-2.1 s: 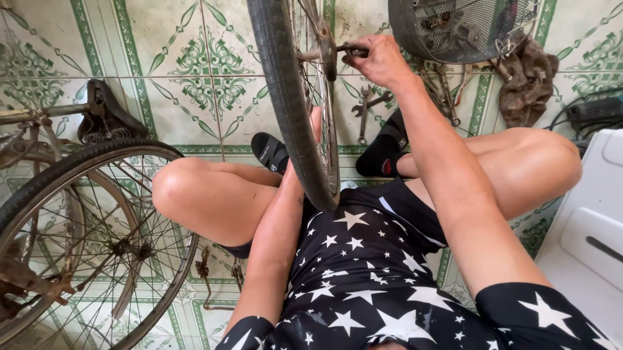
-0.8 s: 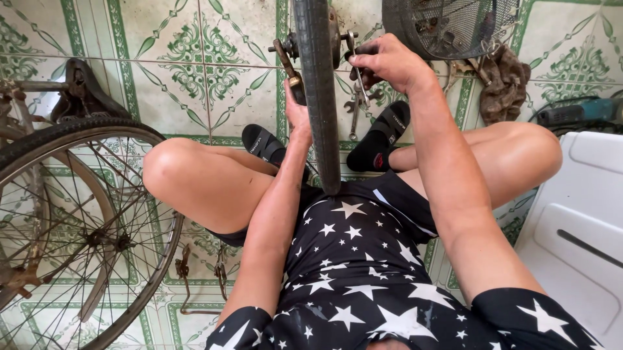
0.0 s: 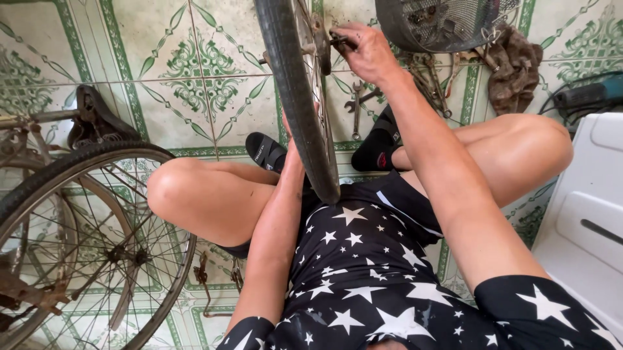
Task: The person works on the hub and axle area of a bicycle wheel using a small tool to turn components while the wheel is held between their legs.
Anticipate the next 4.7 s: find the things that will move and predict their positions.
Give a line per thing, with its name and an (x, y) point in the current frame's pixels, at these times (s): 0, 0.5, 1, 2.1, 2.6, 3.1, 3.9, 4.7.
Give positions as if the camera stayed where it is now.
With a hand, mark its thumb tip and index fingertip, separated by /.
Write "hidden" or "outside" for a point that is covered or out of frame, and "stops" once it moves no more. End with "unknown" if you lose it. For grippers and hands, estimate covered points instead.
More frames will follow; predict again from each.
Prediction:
bicycle wheel with grey tire: (301, 86) (292, 83) (312, 87) (301, 86) (282, 77) (293, 78) (306, 84) (284, 83)
silver wrench: (343, 41) (351, 75) (352, 72) (343, 56) (344, 29) (354, 77) (350, 75) (347, 37)
rusty locking pliers: (288, 81) (288, 81) (287, 82) (271, 62) (290, 90) (286, 83) (279, 73) hidden
left hand: (309, 104)/(293, 90) (310, 110)/(292, 95) (315, 98)/(281, 88) (303, 99)/(299, 91) (311, 116)/(300, 109) (311, 109)/(292, 96) (309, 97)/(283, 85) (309, 113)/(299, 99)
right hand: (341, 49)/(332, 35) (345, 70)/(346, 69) (346, 66)/(350, 66) (340, 60)/(338, 51) (345, 39)/(334, 21) (349, 68)/(349, 71) (340, 66)/(339, 67) (346, 47)/(337, 25)

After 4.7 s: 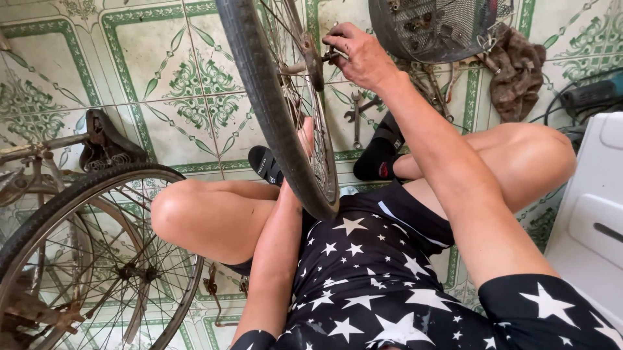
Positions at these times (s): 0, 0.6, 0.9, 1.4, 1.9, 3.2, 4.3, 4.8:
bicycle wheel with grey tire: (282, 97) (291, 97) (297, 100) (301, 102) (288, 105) (289, 101) (288, 103) (280, 100)
silver wrench: (338, 51) (345, 88) (342, 90) (340, 85) (333, 69) (337, 89) (327, 47) (347, 82)
rusty locking pliers: hidden hidden hidden (271, 83) hidden hidden hidden (290, 107)
left hand: (308, 124)/(298, 112) (301, 115)/(299, 106) (292, 107)/(293, 99) (295, 105)/(293, 96) (309, 123)/(305, 114) (312, 122)/(302, 111) (311, 124)/(304, 114) (310, 128)/(304, 118)
right hand: (338, 60)/(327, 40) (338, 79)/(338, 83) (332, 80)/(334, 86) (330, 78)/(332, 84) (329, 73)/(329, 69) (326, 82)/(328, 82) (330, 56)/(316, 40) (342, 79)/(344, 77)

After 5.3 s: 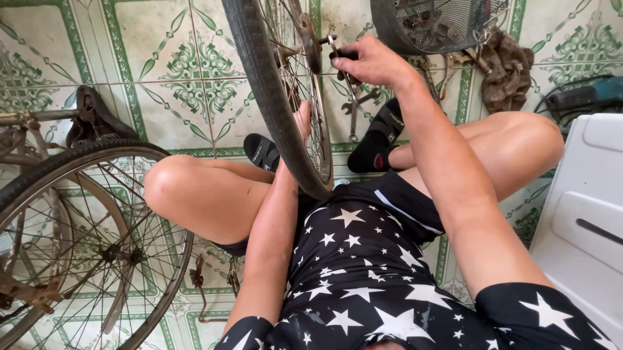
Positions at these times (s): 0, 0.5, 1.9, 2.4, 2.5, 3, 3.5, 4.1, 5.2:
bicycle wheel with grey tire: (282, 84) (283, 85) (275, 86) (284, 86) (283, 87) (288, 87) (289, 86) (258, 84) (292, 87)
silver wrench: (343, 68) (344, 70) (350, 67) (341, 70) (340, 71) (339, 68) (338, 57) (328, 39) (340, 70)
rusty locking pliers: (292, 94) (293, 95) (284, 92) hidden hidden hidden hidden (276, 97) hidden
left hand: (311, 113)/(307, 103) (312, 112)/(308, 102) (300, 104)/(288, 88) (309, 105)/(297, 91) (310, 105)/(298, 92) (313, 105)/(301, 92) (315, 105)/(302, 93) (297, 105)/(274, 90) (307, 101)/(299, 89)
right hand: (336, 63)/(336, 62) (333, 61)/(334, 62) (342, 59)/(342, 64) (333, 65)/(335, 70) (331, 65)/(333, 71) (331, 63)/(334, 68) (335, 59)/(334, 54) (327, 44)/(321, 28) (330, 62)/(332, 68)

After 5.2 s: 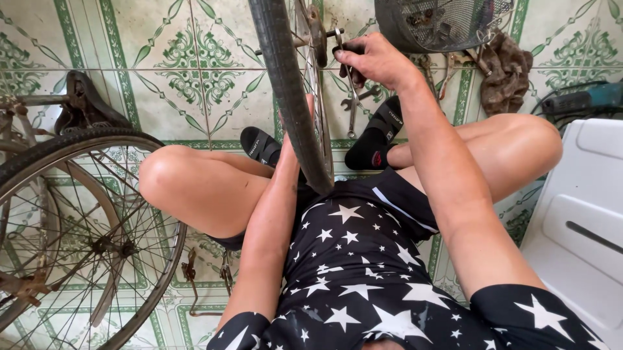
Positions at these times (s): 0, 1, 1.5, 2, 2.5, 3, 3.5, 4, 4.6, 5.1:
bicycle wheel with grey tire: (295, 80) (280, 77) (280, 75) (290, 77) (291, 79) (292, 82) (291, 75) (297, 77) (302, 79) (292, 75)
silver wrench: (347, 64) (346, 29) (352, 68) (347, 62) (344, 59) (343, 38) (359, 57) (353, 65) (355, 62) (345, 47)
rusty locking pliers: hidden (292, 84) (290, 84) hidden hidden hidden hidden hidden (272, 57) (280, 70)
left hand: (310, 95)/(302, 82) (304, 98)/(295, 84) (302, 96)/(293, 82) (309, 93)/(302, 80) (310, 94)/(303, 81) (310, 97)/(303, 85) (309, 98)/(303, 86) (306, 92)/(299, 81) (301, 84)/(296, 73) (304, 92)/(301, 83)
right hand: (337, 56)/(338, 62) (344, 36)/(336, 19) (348, 64)/(349, 70) (340, 57)/(340, 54) (338, 56)/(339, 56) (338, 41)/(335, 24) (354, 46)/(354, 48) (348, 59)/(352, 55) (349, 54)/(354, 50) (341, 47)/(342, 40)

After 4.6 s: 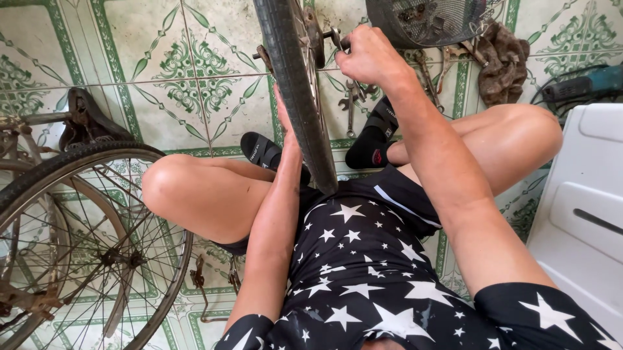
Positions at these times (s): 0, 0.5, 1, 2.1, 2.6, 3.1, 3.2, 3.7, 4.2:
bicycle wheel with grey tire: (298, 82) (287, 78) (272, 74) (289, 80) stops
silver wrench: (348, 62) (338, 48) (338, 32) (345, 63) (344, 62) (344, 61) (342, 61) (340, 57) (338, 52)
rusty locking pliers: (267, 62) (275, 74) (283, 87) hidden (263, 60) (261, 57) (261, 57) hidden hidden
left hand: (297, 87)/(292, 77) (300, 95)/(297, 86) (293, 103)/(288, 92) (302, 99)/(297, 90) (297, 88)/(289, 79) (298, 87)/(287, 75) (299, 87)/(287, 75) (297, 86)/(288, 77) (298, 89)/(291, 79)
right hand: (341, 54)/(346, 50) (334, 48)/(334, 42) (339, 35)/(332, 14) (337, 54)/(342, 48) (338, 53)/(345, 49) (337, 55)/(342, 47) (337, 55)/(341, 45) (333, 51)/(335, 38) (336, 49)/(334, 37)

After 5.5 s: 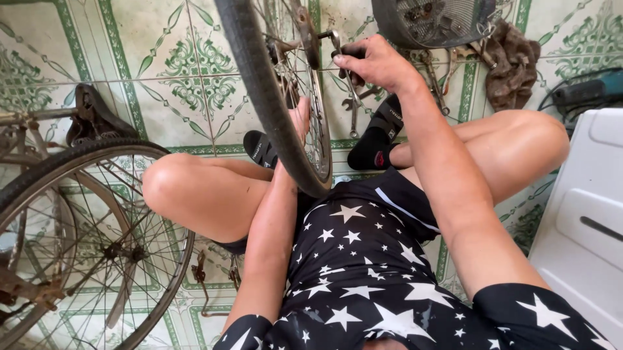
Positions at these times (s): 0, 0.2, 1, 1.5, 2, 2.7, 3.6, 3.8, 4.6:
bicycle wheel with grey tire: (279, 83) (287, 82) (301, 86) (290, 82) (272, 80) (278, 77) (293, 83) (294, 82) (283, 86)
silver wrench: (346, 68) (346, 68) (348, 65) (344, 32) (338, 33) (342, 45) (344, 64) (344, 61) (334, 29)
rusty locking pliers: (289, 91) (285, 85) (268, 56) (277, 75) (284, 91) (289, 89) hidden hidden (291, 92)
left hand: (306, 101)/(286, 83) (308, 100)/(294, 84) (305, 87)/(295, 74) (302, 95)/(301, 91) (287, 92)/(297, 97) (301, 94)/(301, 94) (306, 95)/(307, 95) (305, 95)/(306, 94) (303, 101)/(300, 97)
right hand: (336, 61)/(338, 66) (335, 57)/(336, 62) (337, 55)/(339, 58) (341, 42)/(340, 30) (339, 38)/(330, 21) (339, 52)/(339, 37) (337, 58)/(337, 58) (337, 59)/(336, 57) (338, 36)/(326, 16)

